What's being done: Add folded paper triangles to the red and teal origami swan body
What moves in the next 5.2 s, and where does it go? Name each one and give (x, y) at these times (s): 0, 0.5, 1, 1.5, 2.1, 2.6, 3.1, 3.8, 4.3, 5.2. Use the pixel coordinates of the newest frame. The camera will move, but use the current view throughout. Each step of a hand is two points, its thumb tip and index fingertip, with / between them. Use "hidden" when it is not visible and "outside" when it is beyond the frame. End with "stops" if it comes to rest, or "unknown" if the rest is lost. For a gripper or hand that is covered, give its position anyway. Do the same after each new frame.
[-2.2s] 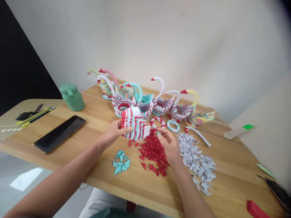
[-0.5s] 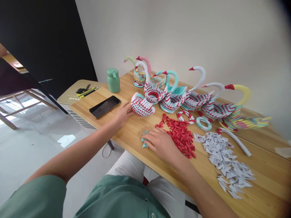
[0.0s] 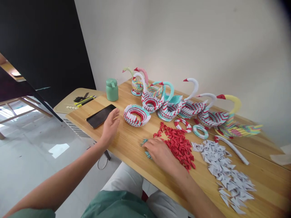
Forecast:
teal folded paper triangle: hidden hidden (157, 149) (178, 140) (179, 138) (179, 139) stops
left hand: (121, 118)/(120, 109) (146, 151)/(148, 152) (156, 150)/(154, 151) (181, 139)/(173, 144) (182, 136)/(176, 141) (180, 141)/(175, 145) (176, 141)/(177, 143) (181, 140)/(175, 143) (174, 141)/(172, 146) (179, 139)/(176, 137)
right hand: (148, 148)/(144, 150) (161, 147)/(156, 146) (164, 149)/(159, 144) (182, 141)/(175, 138) (182, 140)/(176, 133) (182, 142)/(176, 136) (181, 142)/(178, 138) (181, 141)/(179, 135) (181, 141)/(175, 139) (181, 140)/(177, 138)

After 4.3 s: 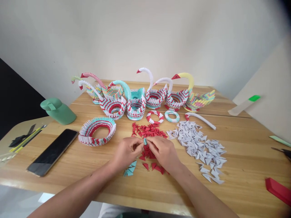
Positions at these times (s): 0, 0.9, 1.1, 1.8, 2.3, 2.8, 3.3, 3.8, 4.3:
left hand: (143, 144)/(143, 151) (145, 141)/(143, 140) (146, 144)/(144, 143) (142, 141)/(142, 144) (142, 141)/(143, 144) (142, 142)/(142, 145) (142, 142)/(143, 144) (144, 145)/(147, 141) (143, 146)/(150, 138)

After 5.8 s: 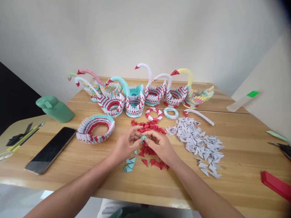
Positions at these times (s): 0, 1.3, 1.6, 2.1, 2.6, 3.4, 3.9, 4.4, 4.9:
left hand: (142, 140)/(143, 128) (142, 140)/(143, 127) (140, 141)/(145, 129) (139, 140)/(142, 128) (142, 142)/(146, 131) (142, 138)/(144, 139) (142, 137)/(141, 143) (145, 141)/(143, 140) (147, 142)/(145, 139)
right hand: (145, 139)/(141, 136) (145, 139)/(142, 137) (146, 138)/(143, 136) (145, 139)/(142, 137) (146, 138)/(145, 138) (144, 141)/(140, 133) (144, 138)/(143, 138) (145, 138)/(144, 137) (145, 138)/(147, 138)

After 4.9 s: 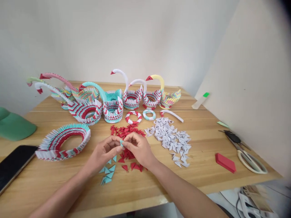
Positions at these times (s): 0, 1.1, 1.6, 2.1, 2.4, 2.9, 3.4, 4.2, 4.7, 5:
red, white and teal origami swan body: (65, 142) (65, 142) (65, 142) (65, 142) (65, 142) (65, 142) (65, 144) (87, 143) (111, 127) (113, 130)
teal folded paper triangle: (122, 143) (122, 141) (120, 144) (123, 142) (129, 133) hidden hidden (92, 146) (127, 122) (131, 125)
left hand: (123, 147)/(122, 144) (122, 145)/(119, 150) (121, 145)/(118, 151) (121, 147)/(121, 150) (114, 158)/(117, 160) (35, 182)/(45, 170) (43, 168)/(46, 163) (44, 164)/(65, 147) (93, 139)/(102, 125) (100, 138)/(107, 127)
right hand: (122, 143)/(124, 143) (123, 140)/(123, 140) (120, 143)/(122, 141) (120, 145)/(120, 141) (127, 135)/(128, 134) (60, 155)/(60, 155) (51, 156)/(52, 155) (88, 149)/(90, 145) (130, 123)/(131, 122) (133, 125)/(132, 123)

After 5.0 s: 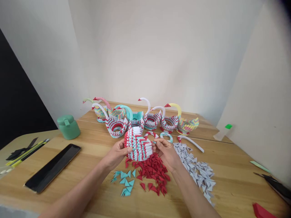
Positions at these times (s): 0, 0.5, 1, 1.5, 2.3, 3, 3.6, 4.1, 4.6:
teal folded paper triangle: (155, 142) (154, 147) (152, 149) (151, 149) (150, 148) (149, 144) (147, 148) (147, 146) hidden
right hand: (157, 143)/(155, 141) (156, 146)/(155, 147) (155, 147)/(153, 149) (153, 147)/(153, 149) (151, 148)/(152, 144) (152, 146)/(154, 144) (151, 146)/(150, 139) (150, 145)/(148, 148) (149, 146)/(147, 149)

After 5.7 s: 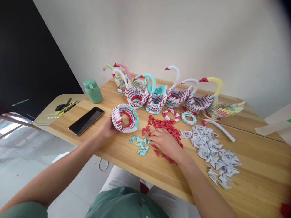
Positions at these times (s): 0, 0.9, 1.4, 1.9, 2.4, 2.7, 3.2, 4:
teal folded paper triangle: (149, 142) (167, 126) (165, 124) (163, 125) (163, 125) (163, 127) (160, 125) (162, 129)
right hand: (150, 143)/(147, 141) (171, 124)/(167, 123) (168, 123)/(165, 122) (165, 124)/(164, 124) (165, 124)/(164, 123) (166, 125)/(164, 125) (164, 129)/(160, 123) (163, 124)/(162, 127)

